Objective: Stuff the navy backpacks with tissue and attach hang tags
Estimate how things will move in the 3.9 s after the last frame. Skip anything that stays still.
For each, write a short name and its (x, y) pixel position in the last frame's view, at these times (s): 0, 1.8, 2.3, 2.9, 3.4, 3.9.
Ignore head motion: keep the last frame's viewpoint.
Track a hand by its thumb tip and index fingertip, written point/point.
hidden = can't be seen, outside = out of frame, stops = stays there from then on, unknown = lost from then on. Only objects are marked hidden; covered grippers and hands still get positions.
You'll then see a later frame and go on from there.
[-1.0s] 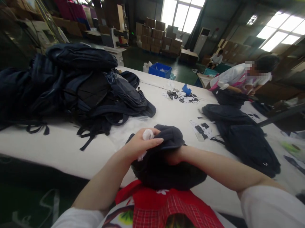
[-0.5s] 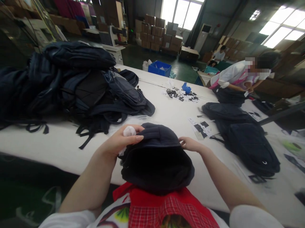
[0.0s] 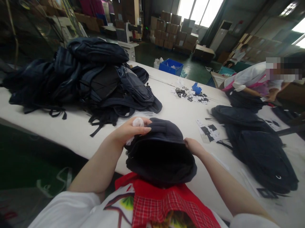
navy backpack: (161, 153) (157, 150) (149, 153) (155, 148) (156, 140) (157, 140)
small white tissue wad: (138, 124) (135, 130) (137, 131) (134, 129) (147, 119) (162, 111)
left hand: (151, 129)/(151, 127) (150, 137)/(149, 135) (151, 139)/(151, 137) (149, 134)/(148, 134) (161, 122)/(158, 124) (173, 112)/(169, 114)
right hand: (185, 145)/(183, 144) (177, 135)/(176, 139) unknown

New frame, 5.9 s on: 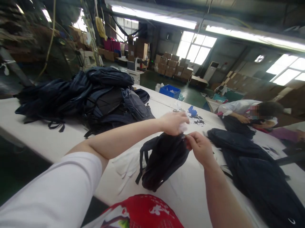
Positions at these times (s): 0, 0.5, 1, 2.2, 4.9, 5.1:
navy backpack: (164, 158) (171, 159) (170, 148) (176, 148) (148, 160) (148, 161)
small white tissue wad: (183, 127) (184, 135) (178, 120) (163, 127) (176, 162) hidden
left hand: (180, 136)/(185, 131) (179, 134)/(184, 137) (173, 122)/(176, 120) (167, 136)/(173, 131) (184, 173)/(188, 156) (180, 160)/(183, 158)
right hand: (187, 136)/(186, 140) (179, 163)/(178, 167) (165, 189)/(164, 191) (191, 158)/(208, 144) (203, 148)/(198, 151) (195, 147)/(193, 151)

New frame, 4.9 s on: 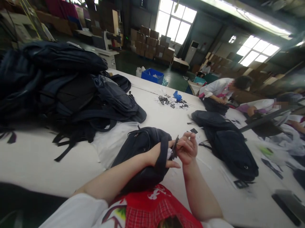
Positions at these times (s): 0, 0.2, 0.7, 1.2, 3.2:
navy backpack: (141, 157) (140, 158) (144, 155) (149, 166) hidden
black and white hang tags: (175, 148) (171, 144) (178, 148) (185, 171) (208, 172)
left hand: (179, 162)/(181, 144) (174, 150)/(176, 147) (178, 155)/(180, 151) (180, 176)/(170, 170) unknown
right hand: (194, 135)/(190, 139) (187, 135)/(185, 139) (183, 139)/(180, 144) (194, 153)/(191, 153) (177, 159)/(184, 145)

